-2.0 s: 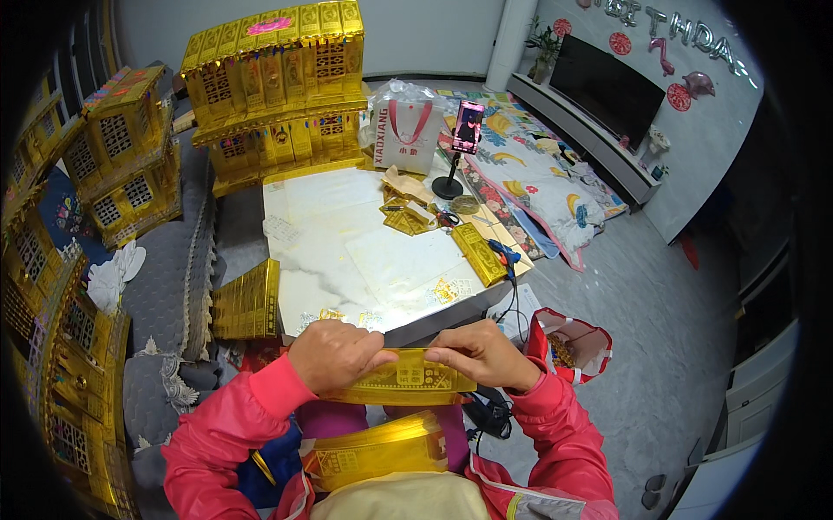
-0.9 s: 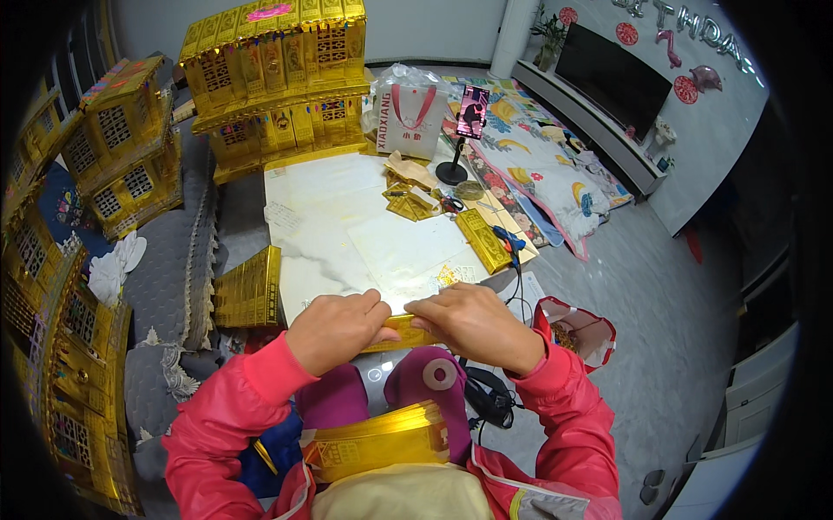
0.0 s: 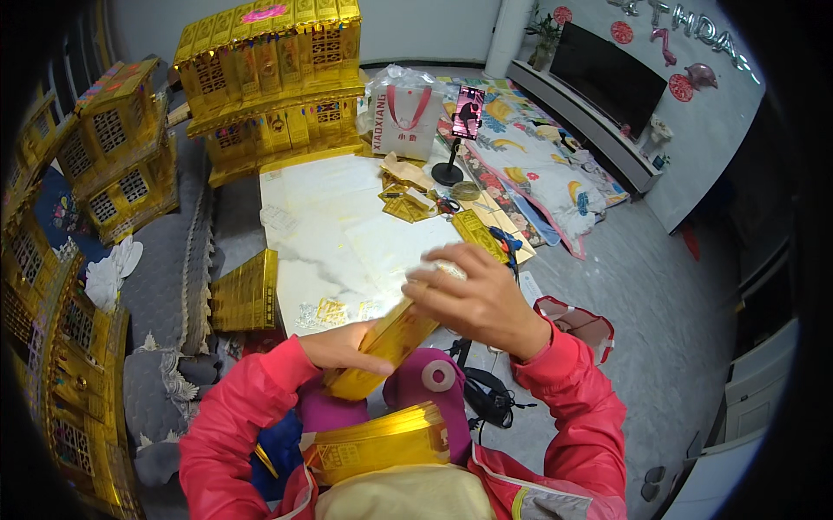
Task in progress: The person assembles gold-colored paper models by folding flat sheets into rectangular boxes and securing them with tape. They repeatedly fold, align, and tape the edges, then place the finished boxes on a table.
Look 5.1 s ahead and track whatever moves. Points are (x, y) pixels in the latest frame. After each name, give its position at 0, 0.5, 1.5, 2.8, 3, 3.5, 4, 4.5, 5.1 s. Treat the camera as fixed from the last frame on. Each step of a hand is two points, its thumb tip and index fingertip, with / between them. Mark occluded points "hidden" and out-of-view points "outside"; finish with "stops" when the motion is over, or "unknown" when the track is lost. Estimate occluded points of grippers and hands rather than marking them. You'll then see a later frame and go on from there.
gold paper box: (391, 335) (382, 257) (381, 260) (400, 275) (386, 240) (382, 270) (386, 270) (391, 270) (394, 273)
left hand: (394, 368)/(405, 329) (409, 289)/(357, 245) (390, 276)/(372, 251) (413, 294)/(387, 268) (407, 305)/(383, 279) (402, 290)/(368, 256) (393, 287)/(374, 256) (395, 284)/(399, 266) (396, 287)/(396, 261)
right hand: (427, 304)/(419, 277) (406, 260)/(403, 244) (403, 280)/(397, 267) (404, 267)/(413, 247) (438, 234)/(440, 232) (422, 273)/(417, 245) (416, 281)/(408, 272) (411, 280)/(405, 266) (420, 275)/(402, 251)

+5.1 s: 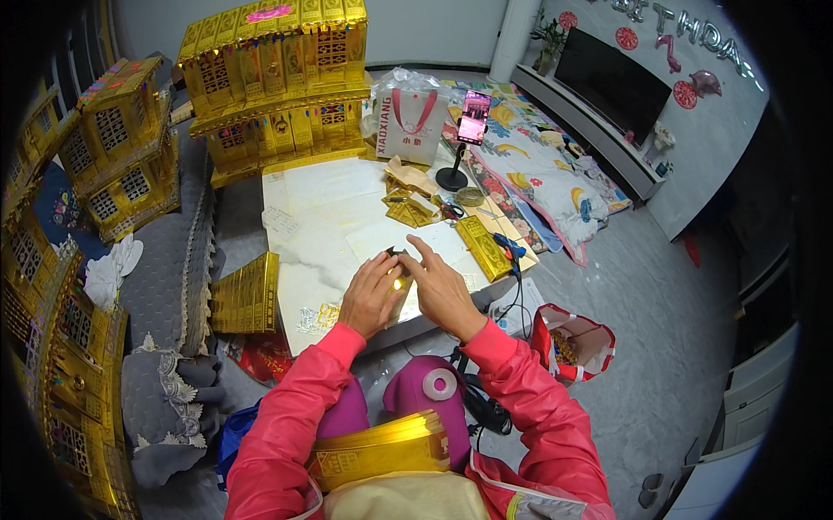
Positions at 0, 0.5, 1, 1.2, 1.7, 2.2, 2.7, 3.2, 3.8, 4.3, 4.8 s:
gold paper box: (397, 279) (397, 275) (396, 274) (395, 274) (397, 276) (406, 278) (406, 282) (436, 254) (460, 255) stops
left hand: (398, 293)/(399, 267) (404, 296)/(408, 276) (398, 286)/(401, 269) (400, 285)/(395, 268) (405, 286)/(399, 273) (412, 292)/(406, 279) (419, 298)/(399, 267) (412, 322)/(395, 288) (393, 415)/(389, 394) (392, 420)/(389, 398) (391, 424)/(388, 402)
right hand: (423, 282)/(405, 258) (419, 286)/(407, 255) (417, 289)/(409, 270) (415, 287)/(405, 269) (415, 287)/(406, 273) (423, 262)/(416, 257) (416, 272)/(416, 260) (467, 265)/(467, 270) (481, 275)/(476, 281) (481, 276)/(477, 283) (499, 286)/(505, 269)

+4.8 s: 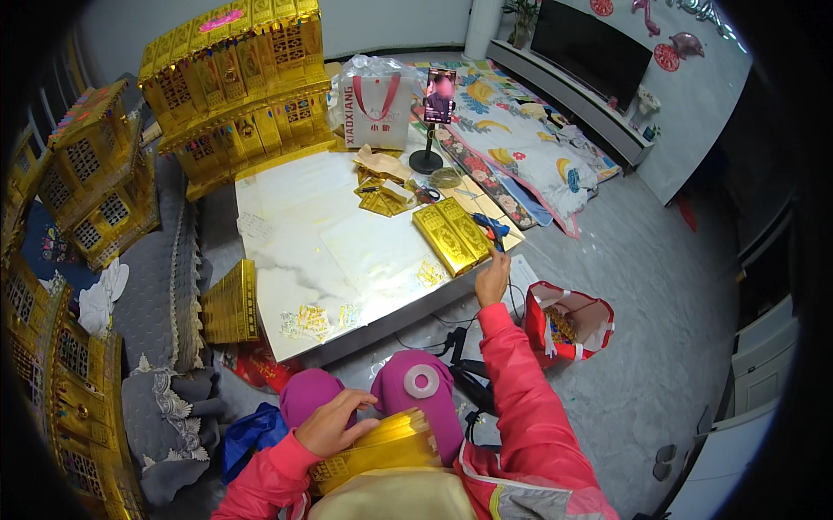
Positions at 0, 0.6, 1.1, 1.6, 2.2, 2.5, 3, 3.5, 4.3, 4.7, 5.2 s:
left hand: (377, 424)/(373, 401) (379, 426)/(376, 402) (382, 428)/(379, 405) (389, 440)/(387, 417) (389, 454)/(390, 428) (385, 458)/(389, 435) (388, 469)/(391, 452) (343, 453)/(345, 443) (246, 426)/(248, 427) (246, 409)/(243, 399) (337, 409)/(338, 391)
right hand: (485, 267)/(490, 250) (492, 280)/(484, 252) (459, 274)/(467, 260) (458, 274)/(468, 259) (460, 266)/(469, 252) (456, 258)/(462, 241) (417, 278)/(413, 261) (371, 451)/(371, 437) (402, 443)/(424, 412) (372, 458)/(384, 430) (382, 463)/(374, 455)

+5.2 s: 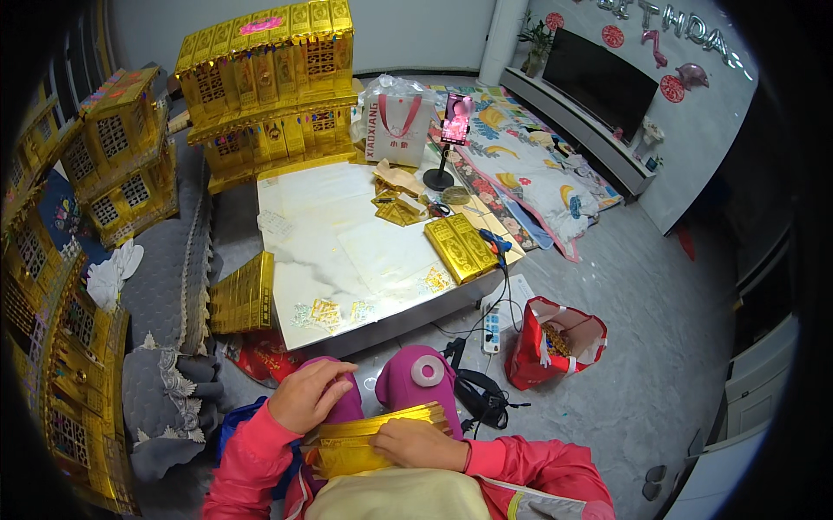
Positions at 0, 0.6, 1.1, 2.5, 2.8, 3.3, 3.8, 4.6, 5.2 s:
gold paper box: hidden (361, 350) (388, 405) (368, 339) (371, 342) (375, 326) (350, 320) (351, 308) (348, 321)
left hand: (349, 388)/(350, 373) (347, 352)/(362, 339) (312, 422)/(313, 401) (336, 352)/(387, 329) (336, 357)/(386, 330) (354, 382)/(365, 319) (351, 365)/(347, 276) (350, 336)/(355, 266) (370, 347)/(367, 297)
right hand: (382, 451)/(375, 442) (399, 346)/(395, 352) (407, 387)/(402, 384) (411, 296)/(410, 260) (425, 304)/(421, 267) (424, 320)/(419, 301) (418, 368)/(415, 347) (415, 342)/(416, 305) (400, 321)/(401, 304)

